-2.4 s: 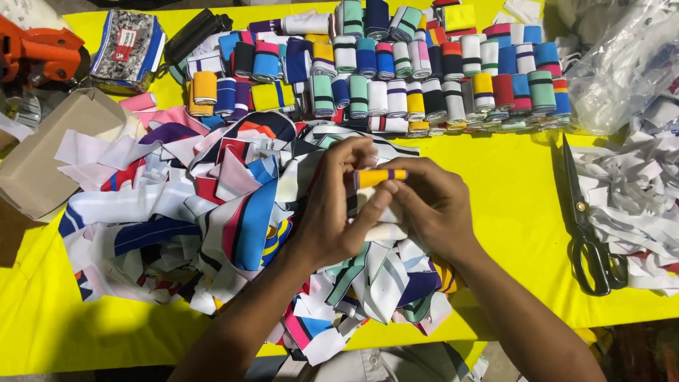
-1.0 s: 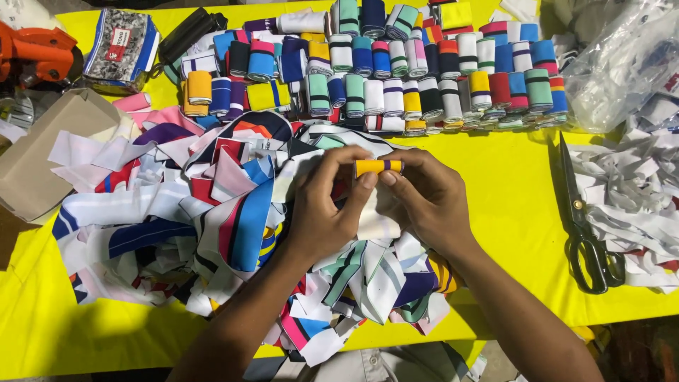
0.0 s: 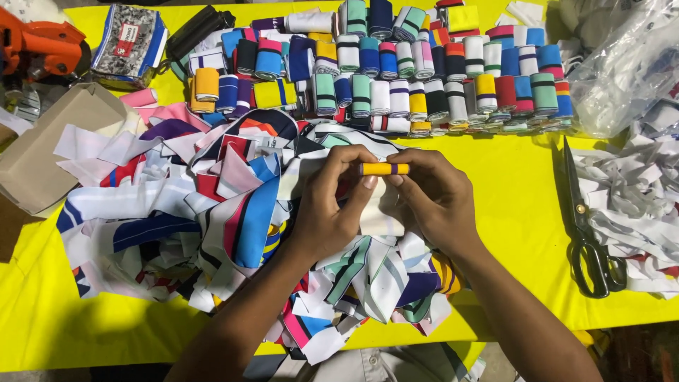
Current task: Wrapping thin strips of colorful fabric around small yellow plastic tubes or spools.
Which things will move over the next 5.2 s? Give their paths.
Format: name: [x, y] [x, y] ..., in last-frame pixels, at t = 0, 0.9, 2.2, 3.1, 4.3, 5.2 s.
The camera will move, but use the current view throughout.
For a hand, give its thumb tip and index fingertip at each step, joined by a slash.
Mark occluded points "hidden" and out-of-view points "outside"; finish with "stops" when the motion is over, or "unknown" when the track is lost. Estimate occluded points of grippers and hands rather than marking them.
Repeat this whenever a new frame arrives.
yellow and white fabric roll with purple stripe: [383, 169] [381, 170] [378, 172] [378, 170] [461, 120] [392, 169]
left hand: [366, 177]/[372, 163] [372, 177]/[376, 165] [381, 184]/[371, 155] [377, 185]/[374, 154] [411, 238]/[416, 232] [385, 186]/[381, 165]
right hand: [398, 182]/[392, 158] [395, 182]/[390, 157] [393, 181]/[386, 160] [394, 185]/[388, 161] [470, 133]/[476, 110] [401, 181]/[400, 155]

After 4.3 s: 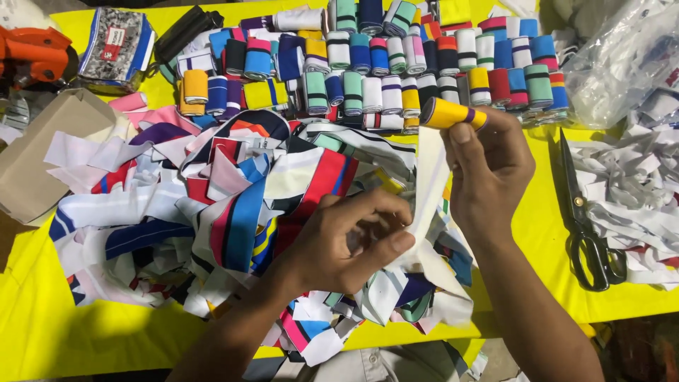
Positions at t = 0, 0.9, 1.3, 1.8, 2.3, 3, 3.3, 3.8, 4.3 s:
yellow and white fabric roll with purple stripe: [454, 116] [386, 168] [372, 167] [371, 159] [373, 166] stops
left hand: [405, 239]/[410, 232] [378, 185]/[374, 164] [370, 181]/[364, 147] [366, 170]/[362, 150] [372, 175]/[371, 155] [369, 180]/[370, 155] [367, 177]/[363, 153] stops
right hand: [465, 128]/[470, 104] [396, 179]/[394, 153] [394, 183]/[387, 157] [389, 174]/[389, 132] [388, 177]/[385, 155] [390, 179]/[389, 157] [386, 178]/[384, 148] [388, 178]/[383, 153] [383, 179]/[378, 151]

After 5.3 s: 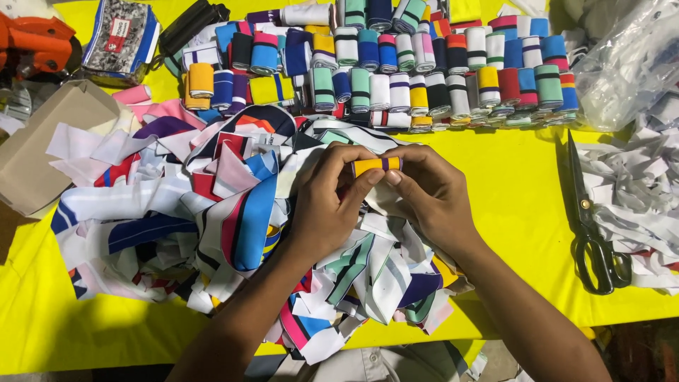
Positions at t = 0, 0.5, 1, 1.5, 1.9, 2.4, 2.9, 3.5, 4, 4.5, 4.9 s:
yellow and white fabric roll with purple stripe: [376, 167] [386, 164] [388, 165] [386, 165] [388, 167] [387, 165] [383, 171] [391, 172] [501, 53] [446, 95] [394, 153]
left hand: [379, 172]/[372, 154] [375, 173]/[376, 153] [380, 177]/[376, 156] [377, 172]/[377, 156] [380, 180]/[379, 153] [381, 184]/[378, 153] [396, 198]/[378, 130] [392, 193]/[381, 158] [432, 272]/[407, 258] [393, 256]/[365, 275] [388, 158]/[383, 141]
right hand: [390, 181]/[383, 157] [403, 174]/[394, 150] [397, 176]/[400, 138] [397, 176]/[394, 148] [401, 179]/[398, 152] [399, 177]/[399, 138] [396, 180]/[388, 149] [399, 182]/[396, 156] [501, 70]/[517, 43] [453, 111]/[456, 89] [402, 161]/[400, 146]

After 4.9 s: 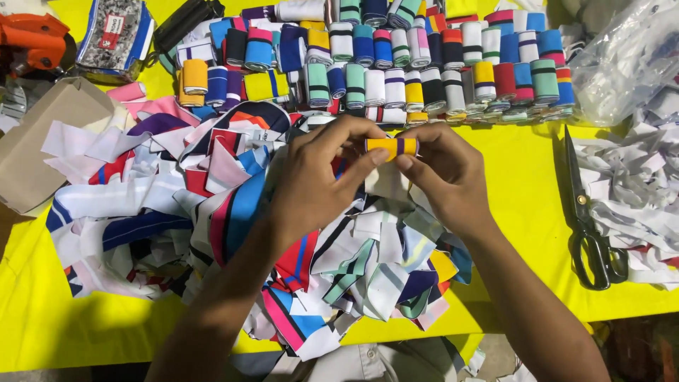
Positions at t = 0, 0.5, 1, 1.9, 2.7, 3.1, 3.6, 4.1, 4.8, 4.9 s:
left hand: [384, 154]/[380, 137] [374, 158]/[373, 140] [375, 164]/[373, 140] [374, 162]/[373, 141] [378, 163]/[373, 131] [375, 164]/[376, 147] [373, 166]/[373, 130] [381, 172]/[378, 137] [374, 163]/[377, 147] [373, 162]/[377, 146]
right hand: [399, 157]/[397, 142] [390, 169]/[381, 146] [397, 167]/[390, 142] [392, 165]/[387, 137] [388, 171]/[385, 140] [390, 173]/[385, 143] [394, 171]/[390, 142] [391, 166]/[393, 126] [392, 173]/[388, 144] [392, 171]/[389, 141]

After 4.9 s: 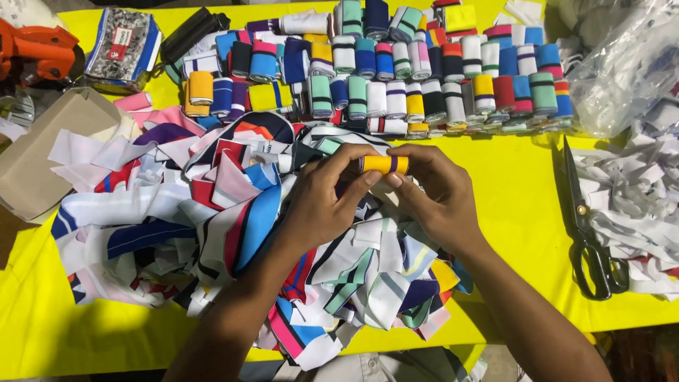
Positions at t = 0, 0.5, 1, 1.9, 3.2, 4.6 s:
yellow and white fabric roll with purple stripe: [384, 166] [396, 163] [401, 159] [386, 165] stops
left hand: [374, 173]/[378, 157] [367, 179]/[369, 146] [381, 193]/[379, 141] [374, 175]/[379, 155] [382, 179]/[381, 155] [380, 177]/[378, 156]
right hand: [393, 182]/[390, 152] [410, 178]/[413, 148] [414, 171]/[424, 144] [395, 182]/[395, 151] stops

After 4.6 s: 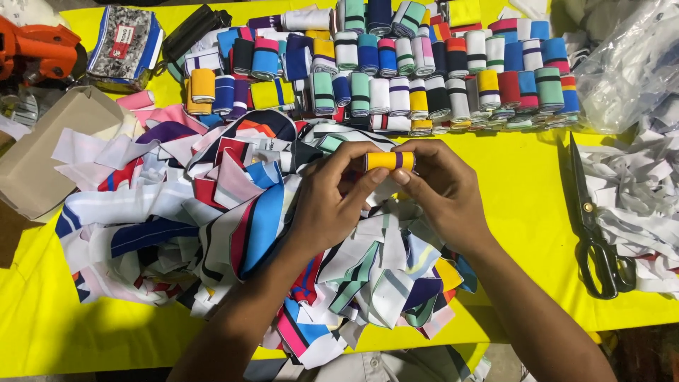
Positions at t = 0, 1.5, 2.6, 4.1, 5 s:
yellow and white fabric roll with purple stripe: [389, 161] [387, 164] [428, 151] [469, 91] [466, 86]
left hand: [381, 174]/[379, 153] [380, 169]/[379, 146] [417, 166]/[415, 150] [430, 160]/[442, 145] [383, 176]/[387, 156]
right hand: [397, 178]/[394, 147] [398, 181]/[395, 144] [422, 158]/[421, 125] [460, 99]/[462, 86] [408, 199]/[403, 172]

